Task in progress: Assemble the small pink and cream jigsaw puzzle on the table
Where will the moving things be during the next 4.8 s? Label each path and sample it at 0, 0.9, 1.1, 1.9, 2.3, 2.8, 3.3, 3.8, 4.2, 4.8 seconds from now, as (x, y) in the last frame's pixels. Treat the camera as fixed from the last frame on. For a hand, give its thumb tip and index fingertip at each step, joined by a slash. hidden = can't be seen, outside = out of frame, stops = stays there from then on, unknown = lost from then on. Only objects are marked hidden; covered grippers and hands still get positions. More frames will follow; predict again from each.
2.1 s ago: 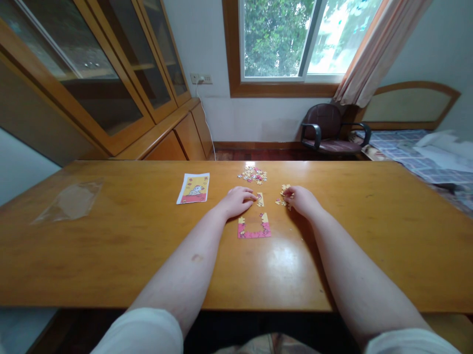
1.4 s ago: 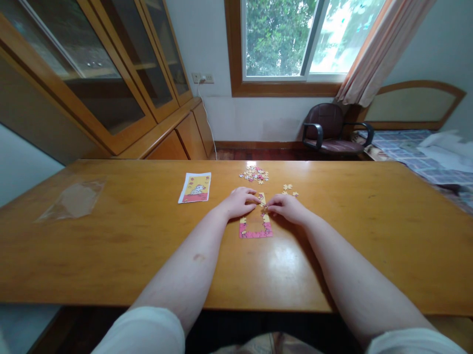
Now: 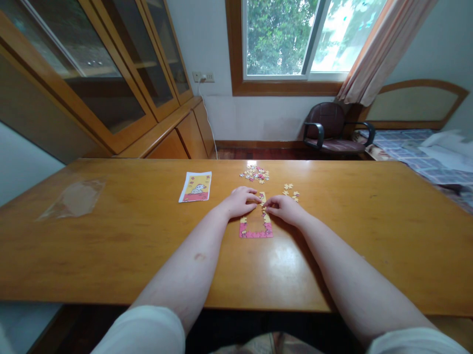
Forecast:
left hand: (256, 205)/(261, 203) (257, 206)/(261, 204) (257, 206)/(261, 204) (256, 206)/(261, 203) (257, 206)/(261, 204) (256, 206)/(261, 204) (256, 206)/(261, 203) (257, 205)/(262, 201) (256, 205)/(261, 201) (242, 191)/(245, 191)
right hand: (266, 210)/(264, 209) (266, 208)/(265, 207) (266, 208)/(265, 209) (268, 209)/(266, 209) (267, 213)/(266, 214) (266, 217)/(266, 218) (264, 220)/(264, 213) (268, 234)/(260, 201) (266, 232)/(259, 202) (264, 229)/(259, 202)

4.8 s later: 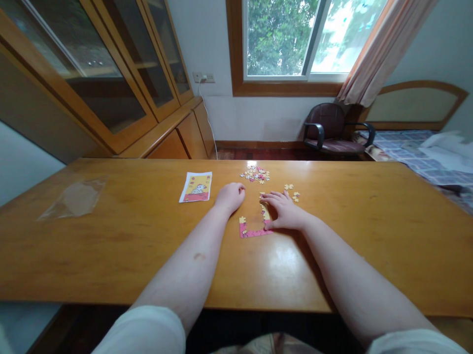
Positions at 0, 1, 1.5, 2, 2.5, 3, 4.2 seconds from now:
cream puzzle piece: hidden hidden hidden (263, 201) (253, 199) (251, 199) (246, 193)
right hand: (264, 230)/(259, 202) (257, 242)/(248, 224) (259, 216)/(258, 211) (296, 184)/(293, 188) (291, 185)/(289, 190) (291, 185)/(289, 191) (311, 176)/(300, 186)

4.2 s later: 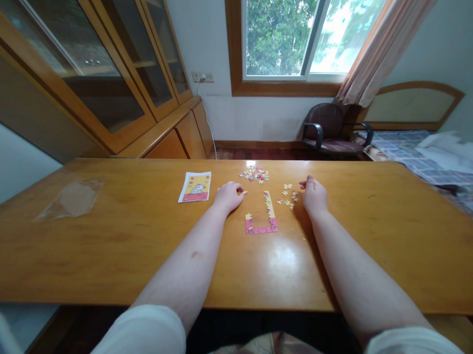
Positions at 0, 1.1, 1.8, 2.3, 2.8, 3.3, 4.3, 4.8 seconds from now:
cream puzzle piece: (245, 193) (245, 192) (245, 192) (245, 192) (245, 193) (246, 193) (260, 200) (259, 197)
cream puzzle piece: (280, 202) (280, 202) (280, 202) (280, 202) (279, 202) (279, 201) (264, 199) (263, 197)
left hand: (244, 193)/(242, 193) (242, 192)/(243, 190) (243, 192)/(243, 190) (246, 193)/(244, 192) (246, 193)/(244, 193) (245, 193)/(244, 191) (260, 202)/(261, 199) (259, 199)/(258, 197)
right hand: (310, 175)/(299, 185) (300, 193)/(295, 192) (289, 194)/(285, 195) (280, 201)/(278, 199) (281, 202)/(279, 201) (281, 202)/(281, 202) (263, 200)/(265, 199) (265, 199)/(265, 198)

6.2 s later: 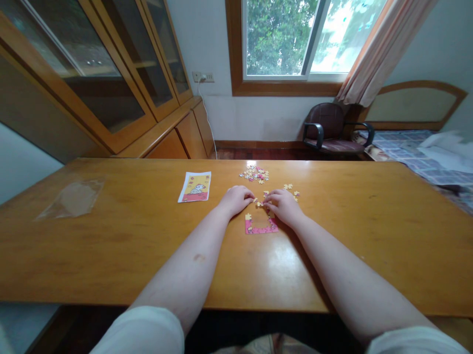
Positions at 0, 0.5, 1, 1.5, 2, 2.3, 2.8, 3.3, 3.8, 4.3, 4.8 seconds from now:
cream puzzle piece: (255, 200) (256, 201) (256, 202) (256, 202) (257, 202) (257, 202) (257, 202) (256, 199) (252, 197) (248, 194) (246, 193)
left hand: (252, 200)/(254, 200) (254, 201)/(255, 202) (255, 201)/(256, 203) (255, 201)/(256, 202) (255, 201)/(256, 202) (255, 201)/(256, 203) (255, 202)/(255, 202) (257, 202)/(254, 197) (248, 198)/(253, 198) (248, 195)/(247, 193) (248, 194)/(245, 192)
right hand: (265, 204)/(263, 205) (261, 205)/(261, 206) (260, 206)/(259, 207) (259, 208)/(258, 208) (259, 210)/(256, 210) (258, 210)/(257, 210) (262, 204)/(261, 205) (283, 189)/(281, 191) (302, 180)/(297, 184) (301, 181)/(298, 185) (307, 185)/(302, 187)

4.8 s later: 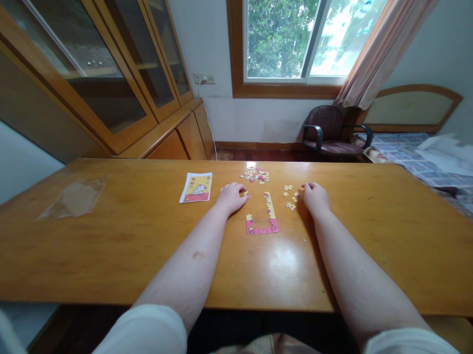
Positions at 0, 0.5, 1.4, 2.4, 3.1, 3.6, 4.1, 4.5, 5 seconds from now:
cream puzzle piece: (288, 205) (288, 205) (288, 205) (288, 204) (286, 205) (276, 203) (264, 201) (265, 200) hidden
left hand: (248, 195)/(245, 193) (248, 195)/(245, 193) (248, 195)/(245, 193) (248, 196)/(246, 193) (248, 195)/(246, 193) (250, 195)/(253, 192) (262, 208)/(267, 199) (260, 203)/(264, 201) (248, 195)/(247, 195)
right hand: (306, 186)/(302, 188) (298, 195)/(295, 193) (299, 195)/(297, 195) (291, 212)/(292, 211) (287, 211)/(289, 208) (276, 202)/(279, 198) (263, 201)/(268, 200) (264, 202)/(267, 201) (283, 190)/(283, 192)

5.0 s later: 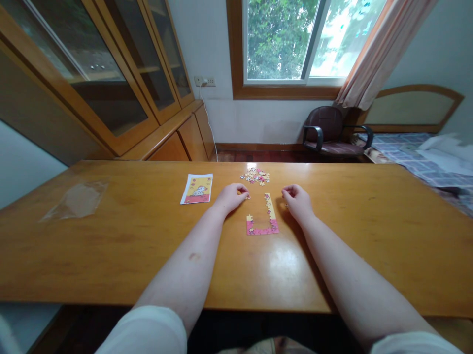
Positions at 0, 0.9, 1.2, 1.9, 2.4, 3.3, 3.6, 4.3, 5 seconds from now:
cream puzzle piece: hidden (246, 195) (246, 195) (247, 195) (249, 191) (261, 201) (250, 198) (247, 198) (246, 198)
cream puzzle piece: hidden (297, 195) (297, 195) (298, 197) (286, 192) (264, 199) (267, 197) stops
left hand: (248, 196)/(248, 196) (243, 196)/(243, 194) (244, 197)/(244, 195) (247, 197)/(245, 196) (248, 192)/(250, 190) (260, 202)/(260, 200) (251, 199)/(250, 198) (246, 201)/(245, 200) (247, 200)/(248, 195)
right hand: (283, 191)/(283, 193) (304, 192)/(302, 191) (299, 195)/(298, 194) (298, 198)/(300, 198) (288, 192)/(288, 192) (263, 200)/(266, 200) (269, 198)/(269, 199) stops

